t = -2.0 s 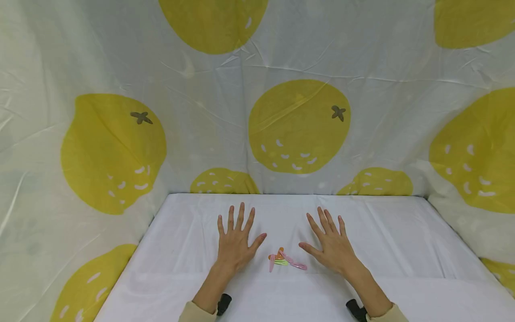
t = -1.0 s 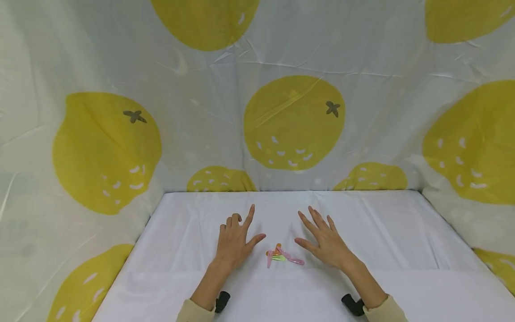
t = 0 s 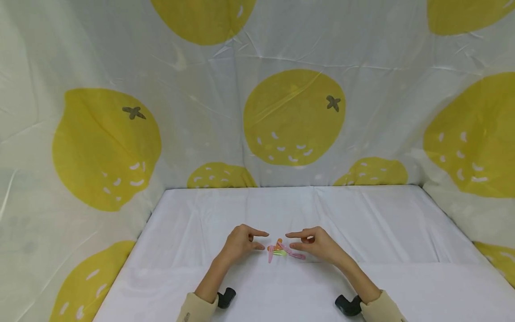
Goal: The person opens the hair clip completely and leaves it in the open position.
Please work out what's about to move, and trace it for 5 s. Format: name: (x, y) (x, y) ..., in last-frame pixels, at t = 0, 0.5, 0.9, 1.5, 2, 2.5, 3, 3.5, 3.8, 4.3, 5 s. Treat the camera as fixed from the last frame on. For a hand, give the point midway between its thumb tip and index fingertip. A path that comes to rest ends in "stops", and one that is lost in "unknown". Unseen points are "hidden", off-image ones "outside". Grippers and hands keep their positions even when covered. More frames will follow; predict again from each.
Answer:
left hand: (261, 243) (264, 247) (266, 250) (265, 252) (261, 249) (261, 249) (262, 249) (261, 252) (261, 253) (263, 255) (261, 257)
right hand: (284, 243) (277, 249) (274, 253) (272, 257) stops

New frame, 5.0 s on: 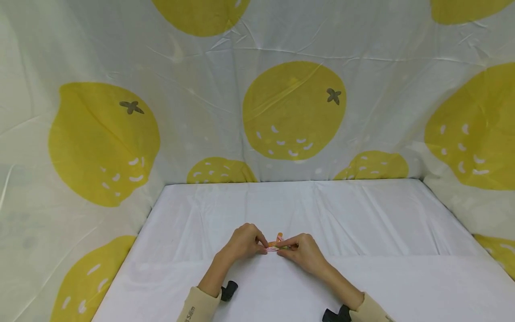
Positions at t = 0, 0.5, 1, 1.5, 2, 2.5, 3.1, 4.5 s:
pink snap hair clip: (272, 250) (272, 250) (273, 250) (275, 236) (280, 229) (280, 220) (279, 214) (281, 204)
left hand: (262, 251) (260, 252) (261, 251) (266, 238) (269, 232) (270, 224) (269, 216) (271, 207)
right hand: (271, 251) (272, 252) (273, 251) (276, 238) (281, 230) (283, 223) (280, 216) (282, 206)

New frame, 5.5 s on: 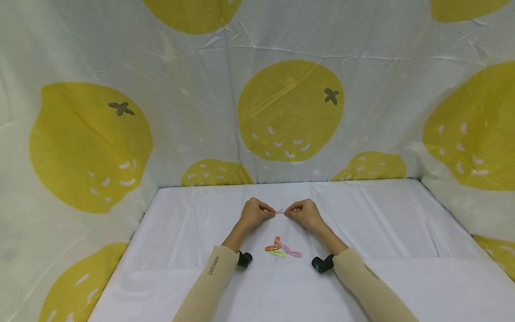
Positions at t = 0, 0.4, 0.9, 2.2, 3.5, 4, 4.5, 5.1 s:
pink snap hair clip: (285, 248) (285, 248) (285, 248) (283, 246) (283, 232) stops
left hand: (269, 213) (263, 216) (266, 236) (272, 240) (272, 231) (280, 237) (280, 235) (282, 232)
right hand: (281, 214) (281, 212) (281, 233) (282, 251) (283, 233) stops

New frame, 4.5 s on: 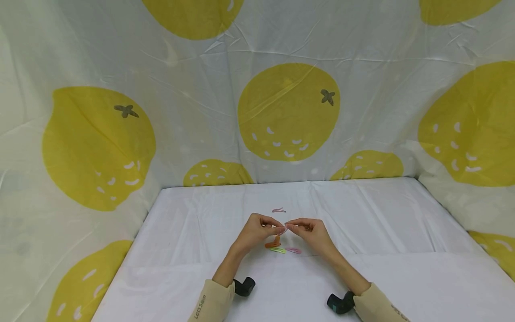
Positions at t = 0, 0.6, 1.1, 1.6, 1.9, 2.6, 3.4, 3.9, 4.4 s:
pink snap hair clip: (286, 227) (285, 228) (281, 230) (282, 229) (282, 227) (280, 224) (279, 214) stops
left hand: (279, 231) (281, 228) (275, 224) (272, 232) (272, 231) (270, 228) (268, 215) stops
right hand: (283, 227) (282, 229) (278, 239) (282, 231) (281, 231) (280, 227) (281, 218) stops

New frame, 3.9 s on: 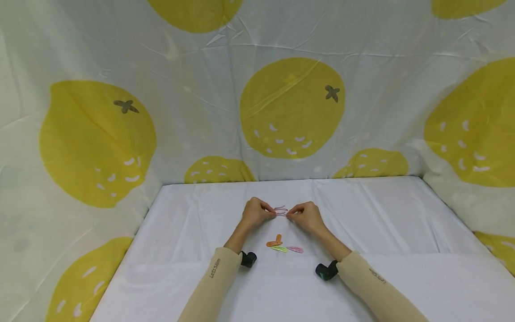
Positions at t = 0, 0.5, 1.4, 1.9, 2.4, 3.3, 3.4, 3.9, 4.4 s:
orange snap hair clip: (274, 243) (274, 243) (274, 244) (276, 242) (278, 230) (281, 223) stops
left hand: (269, 215) (267, 213) (265, 246) (266, 242) (269, 228) stops
right hand: (283, 216) (285, 217) (275, 243) (276, 244) (277, 236) (280, 227) stops

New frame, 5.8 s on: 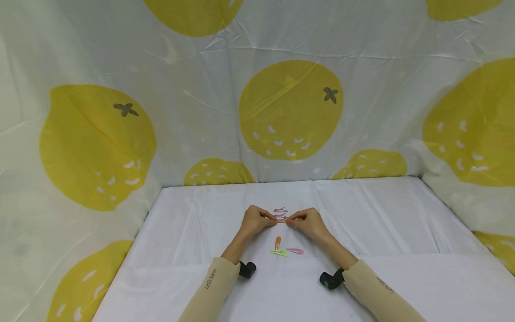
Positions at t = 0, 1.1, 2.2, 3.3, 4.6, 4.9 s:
orange snap hair clip: (278, 242) (278, 242) (279, 242) (281, 244) (280, 231) (283, 230)
left hand: (270, 222) (269, 242) (274, 246) (276, 238) (269, 232) (272, 231)
right hand: (282, 223) (284, 237) (277, 245) (278, 247) (280, 231) (281, 230)

